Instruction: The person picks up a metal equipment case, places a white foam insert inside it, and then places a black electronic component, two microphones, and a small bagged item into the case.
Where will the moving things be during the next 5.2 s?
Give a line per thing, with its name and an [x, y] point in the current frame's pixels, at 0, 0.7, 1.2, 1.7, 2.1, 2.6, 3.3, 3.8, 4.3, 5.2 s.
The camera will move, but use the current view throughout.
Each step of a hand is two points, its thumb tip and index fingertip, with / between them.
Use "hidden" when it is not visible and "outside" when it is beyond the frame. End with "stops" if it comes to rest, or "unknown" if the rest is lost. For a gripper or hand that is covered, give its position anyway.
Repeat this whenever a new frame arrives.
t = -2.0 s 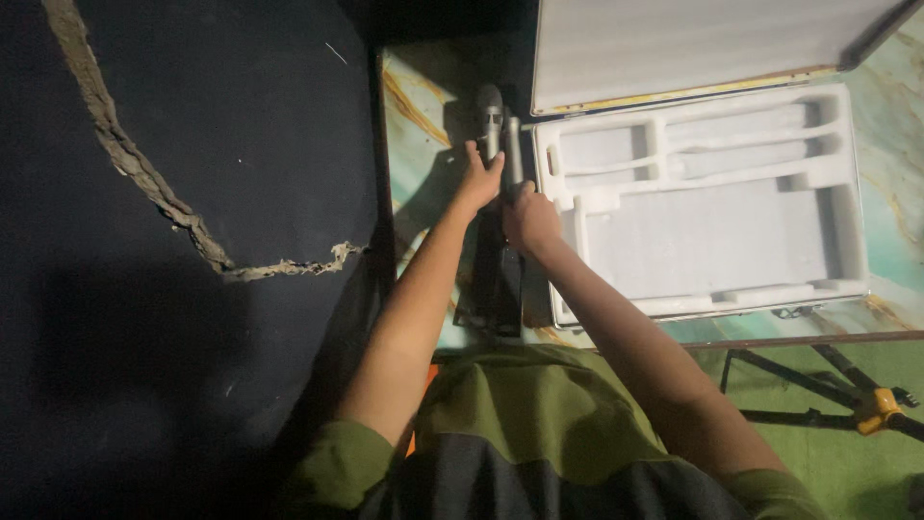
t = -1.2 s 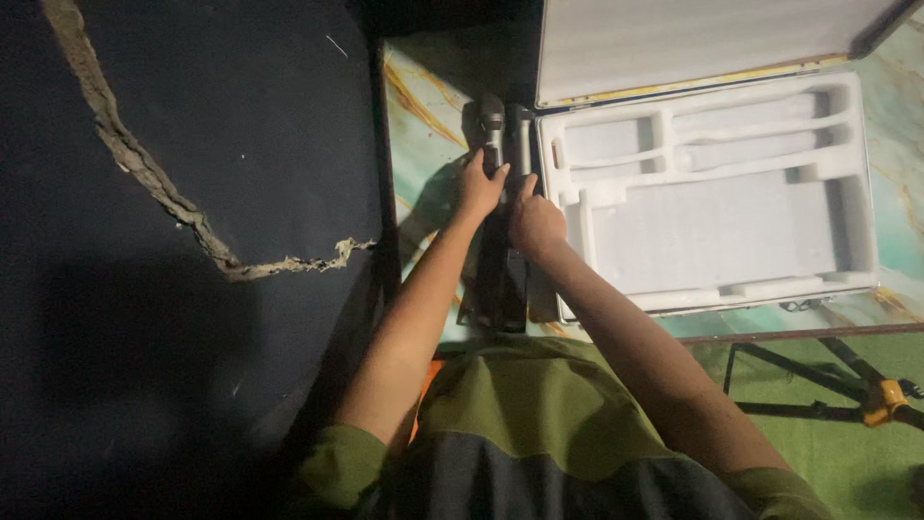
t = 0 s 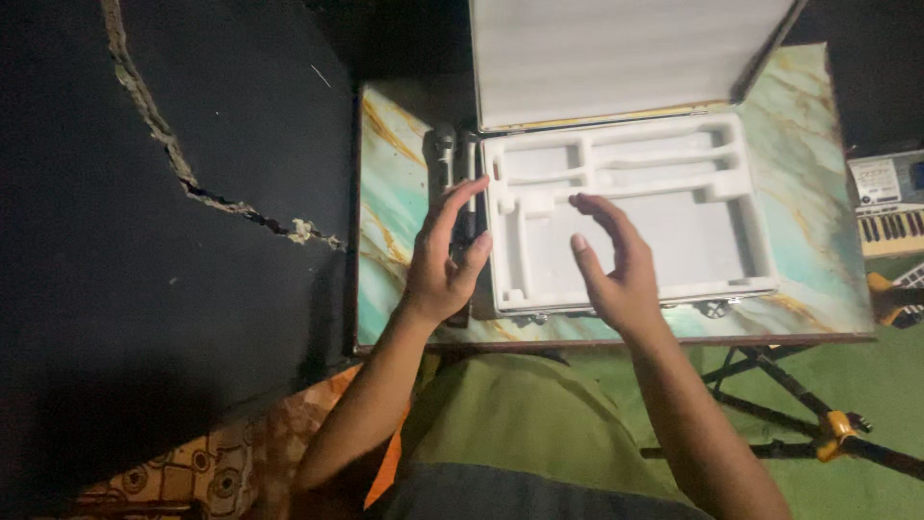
left hand: [486, 234]/[480, 181] [620, 280]/[615, 194] [632, 287]/[651, 212] [669, 357]/[710, 308] [769, 486]/[811, 458] outside outside outside outside outside
right hand: [575, 240]/[583, 200] [816, 308]/[857, 256] [821, 396]/[899, 355] outside outside outside outside outside outside outside

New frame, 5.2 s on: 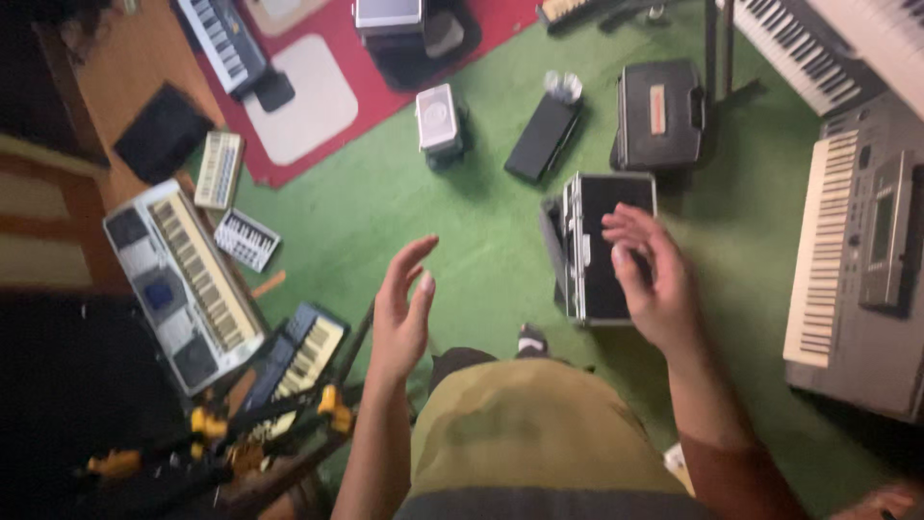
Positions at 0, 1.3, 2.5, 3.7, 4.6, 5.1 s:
left hand: [430, 281]/[427, 245] outside outside outside [556, 39]/[553, 41] [560, 83]/[557, 81]
right hand: [617, 249]/[620, 210] outside outside outside [595, 84]/[605, 85] [568, 84]/[582, 82]

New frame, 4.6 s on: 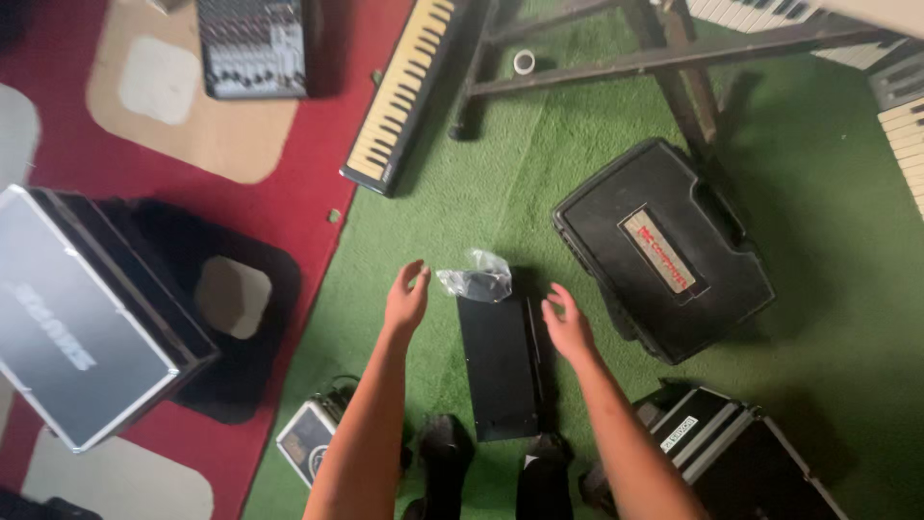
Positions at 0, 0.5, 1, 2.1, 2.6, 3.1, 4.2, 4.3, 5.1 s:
black power adapter in clear plastic bag: [478, 279] [480, 280] [485, 330] hidden hidden hidden hidden hidden hidden
left hand: [427, 269]/[420, 260] [467, 279]/[457, 266] [456, 336]/[459, 323] unknown
right hand: [546, 301]/[556, 282] [489, 293]/[504, 268] [518, 346]/[519, 327] unknown

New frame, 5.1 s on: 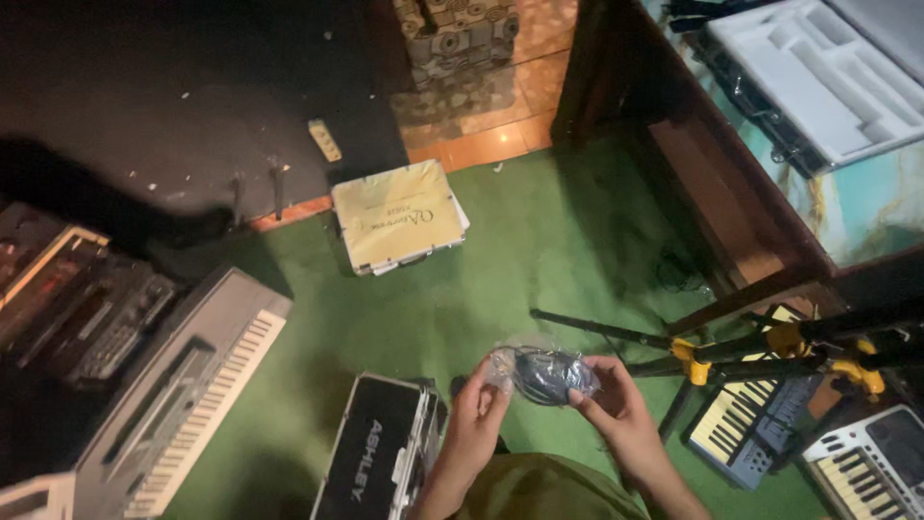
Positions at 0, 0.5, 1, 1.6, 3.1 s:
black power adapter in clear plastic bag: [541, 376] [441, 256] [432, 212] [500, 119] outside
left hand: [506, 388]/[499, 356] [412, 261]/[416, 244] [400, 220]/[407, 211] [462, 127]/[467, 122] outside
right hand: [572, 395]/[578, 365] [466, 269]/[474, 241] [452, 218]/[459, 196] [526, 119]/[533, 106] outside

